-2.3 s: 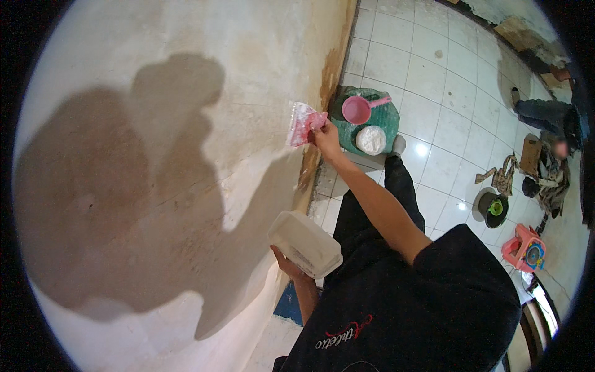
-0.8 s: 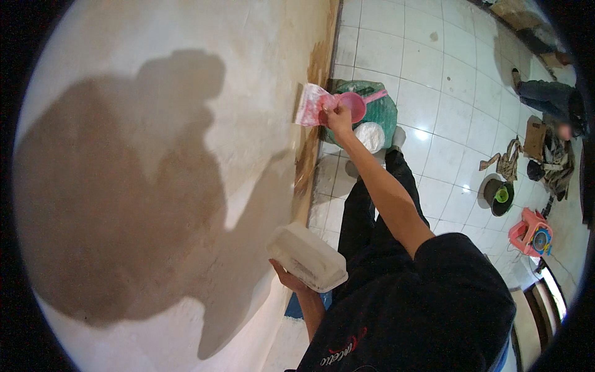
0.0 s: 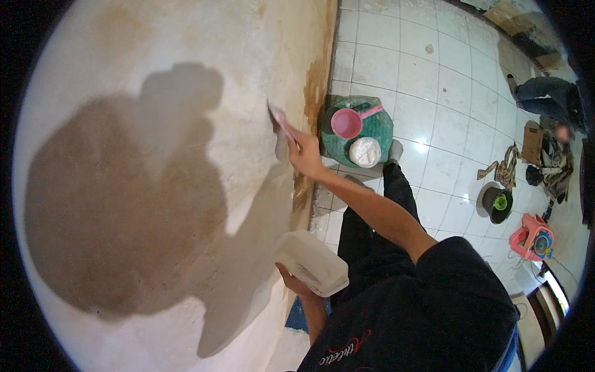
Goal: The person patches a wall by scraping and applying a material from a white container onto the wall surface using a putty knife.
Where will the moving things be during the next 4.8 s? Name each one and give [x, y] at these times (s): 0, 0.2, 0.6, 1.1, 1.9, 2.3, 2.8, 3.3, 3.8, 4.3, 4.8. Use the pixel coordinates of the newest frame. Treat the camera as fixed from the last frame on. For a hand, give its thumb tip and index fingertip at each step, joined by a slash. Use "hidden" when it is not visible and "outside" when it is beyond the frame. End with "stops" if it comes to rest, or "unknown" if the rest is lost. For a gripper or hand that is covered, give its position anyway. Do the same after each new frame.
pink plastic putty knife: [281, 124] [317, 103] [295, 146] outside [252, 82] hidden [111, 106] [106, 67] outside [147, 11] [163, 10]
white rectangular plastic container: [312, 263] [307, 263] [312, 266] [313, 265] [308, 258] [307, 251] [298, 243] [299, 245] [297, 247] [298, 255] [294, 256]
left hand: [276, 264]/[289, 244] [273, 265]/[286, 245] [276, 270]/[287, 250] [277, 270]/[290, 248] [273, 271]/[282, 247] [271, 261]/[281, 235] [264, 256]/[273, 232] [263, 255]/[274, 231] [264, 261]/[272, 237] [262, 267]/[273, 244] [259, 266]/[269, 245]
right hand: [294, 131]/[288, 117] [319, 115]/[313, 104] [311, 143]/[305, 137] outside [258, 61]/[256, 74] unknown

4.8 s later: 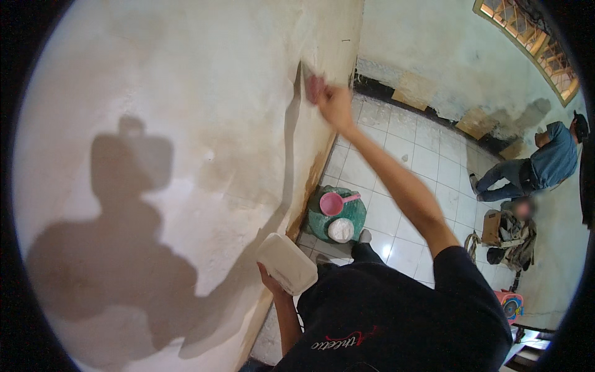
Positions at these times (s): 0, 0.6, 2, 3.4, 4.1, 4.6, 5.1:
pink plastic putty knife: [313, 86] [271, 105] [276, 178] [306, 119] [257, 141] [284, 201] [282, 161]
white rectangular plastic container: [287, 263] [281, 273] [282, 276] [282, 274] [280, 285] stops
left hand: [257, 265]/[269, 252] [253, 273]/[264, 261] [254, 279]/[265, 265] [255, 277]/[265, 262] [255, 289]/[263, 274] stops
right hand: [316, 83]/[320, 99] [286, 98]/[291, 99] [291, 177]/[289, 175] [316, 128]/[313, 131] [270, 123]/[256, 128] [288, 188]/[282, 191] [300, 159]/[287, 155]

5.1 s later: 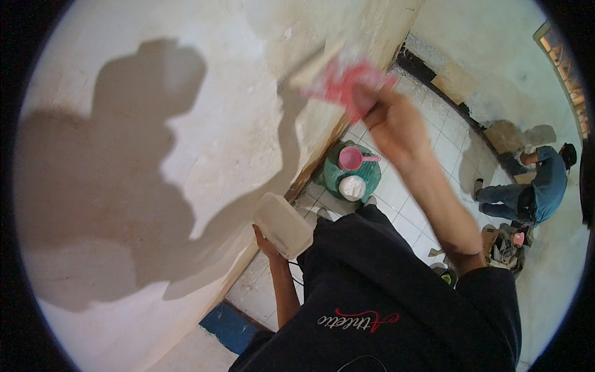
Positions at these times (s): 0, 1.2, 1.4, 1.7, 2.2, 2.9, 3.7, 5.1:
pink plastic putty knife: [346, 82] [238, 116] [337, 60] [284, 100] [307, 123] [404, 66] [407, 12] [405, 16]
white rectangular plastic container: [283, 226] [286, 233] [285, 220] [286, 225] [284, 231] [284, 232] [284, 226] [309, 202]
left hand: [254, 226]/[266, 211] [255, 217]/[267, 203] [259, 217]/[272, 205] [258, 224]/[271, 210] [255, 230]/[268, 215] [255, 229]/[268, 214] [256, 224]/[268, 212] [281, 199]/[289, 188]
right hand: [367, 86]/[352, 78] [255, 161]/[245, 124] [342, 95]/[341, 59] [305, 134]/[289, 104] [319, 107]/[313, 112] [425, 68]/[404, 60] [418, 9]/[411, 9] [416, 13]/[410, 14]

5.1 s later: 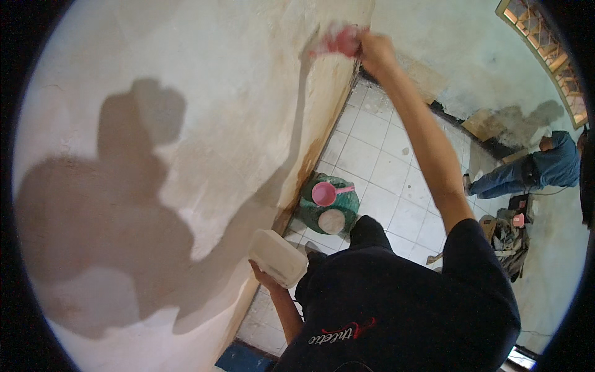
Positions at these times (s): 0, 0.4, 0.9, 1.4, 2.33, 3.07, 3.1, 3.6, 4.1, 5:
pink plastic putty knife: [339, 42] [313, 52] outside outside [327, 5] [375, 134] [373, 135] [356, 148] [350, 144] [333, 154]
white rectangular plastic container: [278, 259] [282, 249] [299, 217] [298, 216] [313, 227] [349, 153] [352, 151] [350, 154] [345, 156] [332, 148]
left hand: [250, 261]/[258, 247] [255, 258]/[261, 241] [269, 224]/[278, 209] [269, 220]/[278, 205] [289, 233]/[294, 216] [317, 153]/[333, 136] [318, 153]/[334, 136] [319, 153]/[334, 138] [314, 156]/[329, 141] [310, 166]/[316, 148]
right hand: [351, 35]/[346, 38] [320, 38]/[317, 41] outside outside [325, 29]/[324, 11] [382, 124]/[379, 106] [381, 126]/[375, 109] [363, 138]/[353, 125] [347, 142]/[344, 126] [348, 160]/[340, 147]

